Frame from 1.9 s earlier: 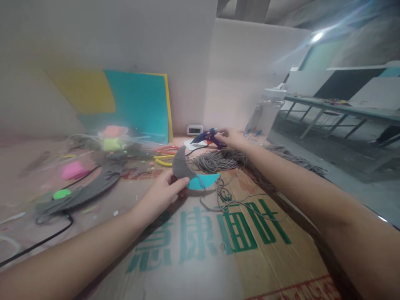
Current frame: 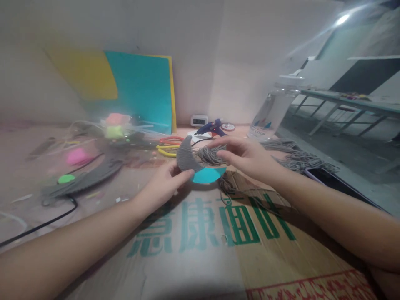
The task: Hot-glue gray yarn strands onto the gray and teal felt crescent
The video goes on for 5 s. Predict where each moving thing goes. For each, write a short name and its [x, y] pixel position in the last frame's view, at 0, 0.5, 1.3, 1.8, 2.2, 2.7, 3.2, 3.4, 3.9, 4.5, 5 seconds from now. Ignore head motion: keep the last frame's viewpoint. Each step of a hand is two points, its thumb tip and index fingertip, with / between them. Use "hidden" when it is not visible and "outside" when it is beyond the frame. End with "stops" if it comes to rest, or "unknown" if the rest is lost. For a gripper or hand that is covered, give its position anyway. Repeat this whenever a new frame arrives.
gray and teal felt crescent: [194, 168] [195, 172] [199, 173] [198, 165] [196, 161] [197, 157] [197, 161] [206, 145] [199, 156] [197, 165] [202, 176]
gray yarn strand: [225, 182] [225, 193] [224, 193] [225, 193] [219, 192] [221, 188] [222, 191] [223, 187] [222, 193] [223, 197] [227, 196]
left hand: [195, 170]/[191, 174] [194, 174]/[193, 174] [200, 176]/[200, 173] [198, 177]/[198, 161] [191, 162]/[190, 172] [198, 173]/[199, 167] [198, 170]/[199, 169] [193, 164]/[188, 173] [193, 162]/[190, 165] [191, 160]/[188, 164] [199, 172]/[199, 171]
right hand: [217, 152]/[209, 147] [210, 165]/[200, 161] [210, 165]/[203, 168] [209, 163]/[212, 169] [205, 164]/[211, 170] [207, 162]/[212, 169] [206, 164]/[211, 170] [215, 151]/[217, 159] [208, 160]/[212, 167] [205, 175]/[213, 180] [210, 184]/[217, 188]

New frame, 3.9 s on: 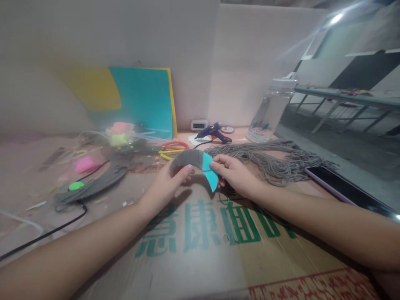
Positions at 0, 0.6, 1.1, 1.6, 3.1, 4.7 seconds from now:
gray and teal felt crescent: [199, 159] [198, 168] [203, 178] [202, 178] [198, 174] [196, 170]
blue hot glue gun: [212, 131] [212, 131] [212, 131] [213, 131] [245, 175] [239, 181]
left hand: [194, 165]/[191, 168] [192, 164]/[189, 168] [200, 175]/[200, 174] [199, 173]/[198, 175] [192, 169]/[193, 168] [191, 170]/[191, 166]
right hand: [208, 163]/[212, 169] [205, 178]/[214, 182] [211, 186]/[218, 190] [223, 135]/[225, 132] [232, 184]/[233, 180] [227, 192]/[229, 185]

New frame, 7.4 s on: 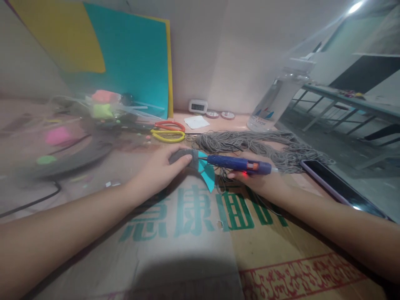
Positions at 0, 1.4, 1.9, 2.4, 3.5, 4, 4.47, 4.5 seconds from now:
gray and teal felt crescent: hidden hidden [199, 165] [198, 163] [196, 162] [201, 172] [202, 176] [202, 176]
blue hot glue gun: [241, 165] [264, 140] [247, 100] hidden [213, 113] stops
gray yarn strand: [222, 179] [222, 179] [222, 179] [222, 179] [221, 172] [216, 166] stops
right hand: [226, 173]/[225, 165] [249, 144]/[243, 159] [240, 114]/[236, 121] unknown

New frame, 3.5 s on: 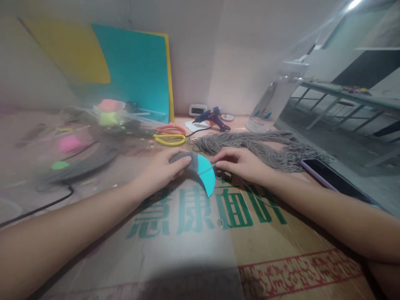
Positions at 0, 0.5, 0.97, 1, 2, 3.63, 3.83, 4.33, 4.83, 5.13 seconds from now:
gray and teal felt crescent: [196, 163] [201, 173] [202, 177] [202, 177] [203, 162] [207, 156] [206, 157] [191, 143] [196, 152] [198, 151]
gray yarn strand: [220, 172] [215, 167] [213, 168] [213, 168] [219, 161] [231, 180] [231, 178] [217, 167] [213, 175] [184, 163]
left hand: [192, 158]/[191, 161] [197, 167]/[197, 169] [198, 170]/[197, 171] [198, 170]/[197, 172] [197, 162]/[191, 168] [162, 195]/[169, 174] [190, 147]/[189, 145] [186, 147]/[182, 153] [195, 160]/[185, 165] [186, 146]/[184, 140]
right hand: [215, 164]/[212, 163] [215, 158]/[215, 161] [210, 160]/[211, 163] [210, 159]/[211, 163] [216, 153]/[214, 160] [215, 155]/[211, 158] [215, 155]/[210, 158] [211, 149]/[204, 154] [201, 159]/[202, 167] [201, 156]/[205, 164]

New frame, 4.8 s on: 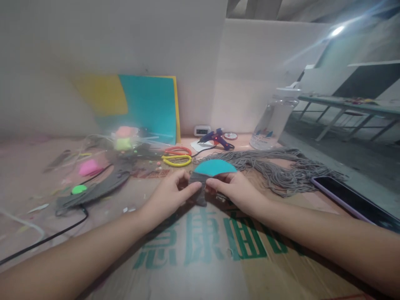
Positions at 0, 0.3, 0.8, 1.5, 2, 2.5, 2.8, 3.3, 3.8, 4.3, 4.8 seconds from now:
gray and teal felt crescent: [201, 173] [202, 173] [201, 174] [204, 174] [205, 173] [207, 170] [205, 172] [205, 170] [204, 174] [206, 166] [202, 162]
gray yarn strand: [219, 198] [190, 187] [190, 188] [190, 181] [191, 182] [192, 180] [193, 183] [193, 185] [191, 186] [201, 193] [214, 190]
left hand: [201, 182]/[191, 187] [191, 169]/[189, 163] [199, 180]/[195, 190] [186, 168]/[184, 179] [186, 174]/[184, 182] [191, 174]/[189, 176] [195, 180]/[190, 173] [196, 182]/[193, 184] [191, 171]/[196, 181] [200, 185]/[196, 185] [190, 172]/[188, 174]
right hand: [206, 181]/[207, 189] [206, 178]/[210, 185] [205, 180]/[209, 189] [207, 175]/[211, 193] [209, 173]/[215, 189] [211, 170]/[212, 187] [210, 172]/[210, 185] [211, 171]/[210, 184] [208, 174]/[210, 186] [215, 167]/[209, 184] [230, 156]/[220, 163]

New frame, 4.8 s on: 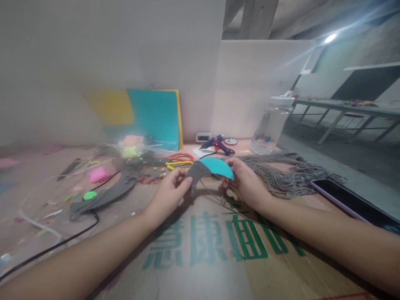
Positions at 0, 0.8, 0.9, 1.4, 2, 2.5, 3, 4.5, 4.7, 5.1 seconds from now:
gray and teal felt crescent: [204, 167] [205, 186] [206, 188] [207, 189] [208, 191] [207, 191] [210, 197] [207, 186] [207, 182] [204, 181]
gray yarn strand: [216, 194] [226, 194] [226, 195] [223, 191] [221, 191] [221, 191] [225, 201] [226, 202] [224, 201] [222, 207]
left hand: [193, 177]/[191, 179] [198, 181]/[194, 188] [199, 182]/[195, 188] [201, 183]/[196, 190] [201, 184]/[197, 189] [201, 184]/[197, 190] [203, 189]/[197, 196] [199, 183]/[196, 184] [199, 181]/[196, 178] [206, 188]/[196, 195]
right hand: [230, 162]/[221, 169] [216, 176]/[216, 175] [218, 177]/[216, 171] [221, 178]/[220, 178] [218, 181]/[216, 176] [221, 181]/[218, 180] [213, 184]/[202, 172] [213, 181]/[211, 173] [210, 184]/[214, 188] [204, 186]/[208, 191]

